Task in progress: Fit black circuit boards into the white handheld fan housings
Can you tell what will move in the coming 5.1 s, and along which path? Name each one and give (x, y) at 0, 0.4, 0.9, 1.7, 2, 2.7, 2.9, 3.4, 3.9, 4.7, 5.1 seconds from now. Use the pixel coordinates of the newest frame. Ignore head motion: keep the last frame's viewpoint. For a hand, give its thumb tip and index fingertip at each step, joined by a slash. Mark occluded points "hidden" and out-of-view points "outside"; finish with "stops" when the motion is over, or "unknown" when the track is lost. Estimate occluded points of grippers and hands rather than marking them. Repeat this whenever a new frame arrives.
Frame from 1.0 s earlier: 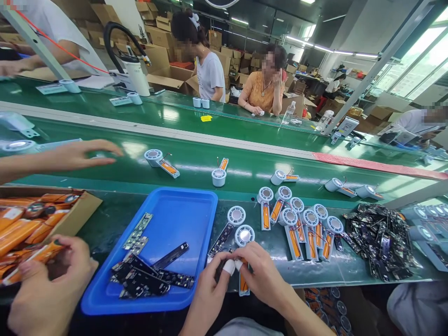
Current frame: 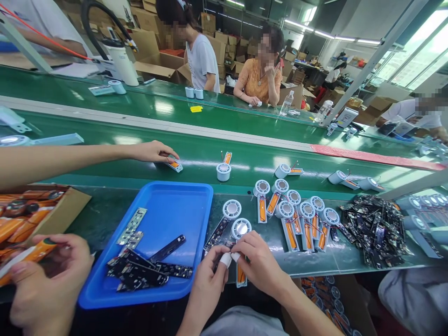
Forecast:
black circuit board: (223, 255) (220, 259) (219, 258) (218, 254) (221, 255) (222, 254) (222, 256) (221, 258) (224, 255) (226, 255) (233, 264)
left hand: (229, 256)/(227, 252) (225, 257)/(226, 246) (224, 256)/(230, 246) (216, 261)/(227, 240) (212, 267)/(235, 247) (222, 257)/(224, 247) (222, 257)/(228, 248) (222, 257)/(225, 249) (222, 261)/(229, 249) (220, 257)/(231, 245) (230, 245)/(238, 251)
right hand: (236, 252)/(229, 255) (238, 244)/(232, 251) (238, 244)/(230, 245) (257, 246)/(251, 242) (250, 243)/(240, 236) (238, 246)/(232, 246) (239, 247)/(232, 245) (241, 248)/(230, 248) (239, 245)/(230, 249) (235, 247)/(232, 246) (233, 260)/(234, 264)

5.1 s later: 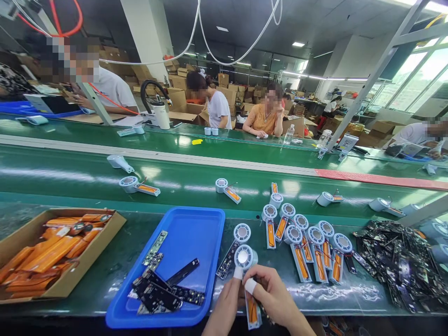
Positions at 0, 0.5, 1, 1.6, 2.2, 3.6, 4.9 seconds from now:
white fan housing with orange battery: (249, 278) (243, 266) (241, 263) (246, 266) (247, 263) (256, 259) (257, 260)
black circuit board: (243, 291) (264, 282) (263, 268) (251, 291) (253, 275) (258, 273) (263, 278)
left hand: (240, 270)/(248, 279) (243, 262)/(244, 254) (243, 259)/(242, 253) (244, 262)/(244, 257) (248, 264)/(245, 254) (254, 269)/(255, 260) (235, 289)/(234, 264)
right hand: (243, 283)/(244, 289) (258, 257)/(254, 269) (251, 267)/(252, 256) (242, 297)/(252, 304) (252, 263)/(255, 285) (258, 290)/(264, 258) (268, 292)/(262, 271)

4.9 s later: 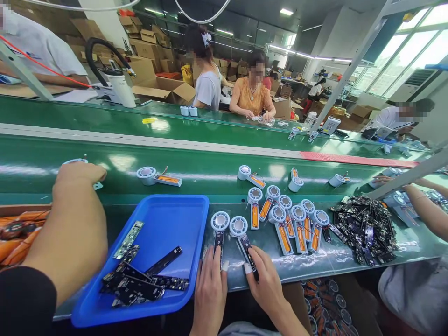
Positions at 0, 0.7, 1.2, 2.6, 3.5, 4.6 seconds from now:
white fan housing with orange battery: (243, 241) (242, 241) (242, 240) (243, 239) (242, 238) (240, 207)
black circuit board: (249, 256) (247, 255) (246, 254) (247, 252) (245, 249) (244, 216)
white fan housing with black board: (219, 238) (218, 239) (219, 238) (219, 238) (220, 236) (228, 212)
left hand: (221, 269)/(219, 247) (221, 266)/(218, 245) (223, 263)/(220, 241) (222, 259)/(221, 240) (221, 263)/(219, 241) (229, 256)/(223, 243)
right hand: (253, 267)/(247, 250) (251, 266)/(246, 247) (250, 263)/(242, 245) (249, 258)/(242, 245) (242, 264)/(240, 243) (233, 220)/(233, 219)

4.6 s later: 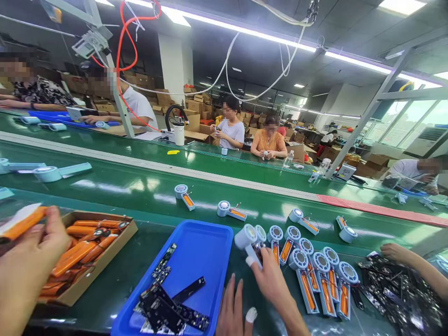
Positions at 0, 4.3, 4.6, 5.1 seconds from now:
white fan housing with orange battery: (262, 245) (306, 208) stops
black circuit board: (265, 255) (308, 212) stops
white fan housing with black board: (251, 248) (302, 207) stops
white fan housing with orange battery: (275, 245) (275, 245) (275, 245) (276, 257)
black circuit board: hidden (244, 281) (232, 282) (216, 281)
white fan housing with orange battery: (289, 244) (283, 265) (288, 258) (288, 260)
left hand: (246, 302)/(242, 284) (243, 284)/(235, 282) (234, 285)/(229, 284) (216, 284)/(219, 278)
right hand: (254, 258)/(253, 257) (278, 250)/(275, 245) (265, 237)/(266, 240) (245, 273)/(247, 255)

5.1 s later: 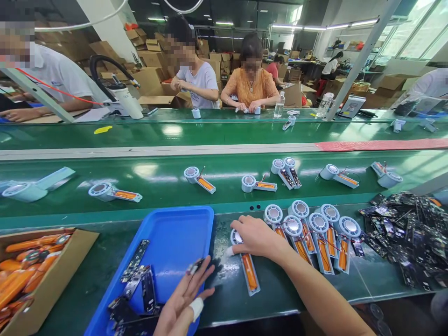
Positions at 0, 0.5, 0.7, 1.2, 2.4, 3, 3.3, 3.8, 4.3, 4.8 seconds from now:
white fan housing with orange battery: (246, 259) (230, 269) (231, 268) (235, 266) (230, 266) (230, 262) stops
black circuit board: (195, 271) (212, 282) (205, 281) (215, 282) (206, 273) (210, 275) (213, 275) stops
left hand: (192, 278)/(202, 263) (221, 280)/(217, 287) (211, 278)/(213, 277) (227, 274)/(227, 275) (220, 263)/(220, 267) (218, 270)/(218, 283) (216, 273)/(220, 285) (215, 275)/(220, 278) (213, 275)/(218, 282) (216, 276)/(222, 280)
right hand: (231, 251)/(234, 231) (234, 259)/(224, 238) (236, 259)/(220, 254) (236, 265)/(234, 270) (226, 269)/(219, 266) (224, 263)/(228, 265) (224, 265)/(228, 266) (223, 265)/(228, 267) (227, 260)/(227, 262) (225, 263)/(224, 263)

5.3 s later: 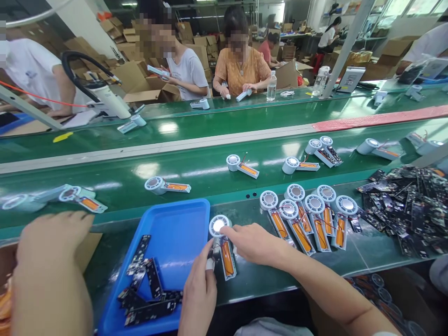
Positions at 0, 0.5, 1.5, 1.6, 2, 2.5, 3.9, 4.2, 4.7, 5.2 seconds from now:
white fan housing with orange battery: (224, 245) (221, 245) (223, 252) (223, 252) (225, 248) (225, 248) (223, 250) stops
black circuit board: (213, 254) (211, 259) (201, 269) (201, 269) (207, 264) (209, 263) (208, 268) stops
left hand: (208, 264)/(212, 242) (208, 268)/(222, 253) (207, 262)/(212, 259) (208, 261)/(212, 260) (207, 259)/(211, 260) (209, 264)/(210, 254) (208, 267)/(211, 255) (207, 270)/(211, 249) (203, 277)/(215, 254) (206, 273)/(210, 257)
right hand: (240, 244)/(224, 235) (228, 236)/(221, 242) (218, 255)/(206, 257) (217, 257)/(208, 259) (215, 255)/(214, 256) (217, 254)/(223, 255) (221, 246)/(215, 252) (237, 255)/(223, 259) (220, 251)/(213, 251) (221, 254)/(208, 257)

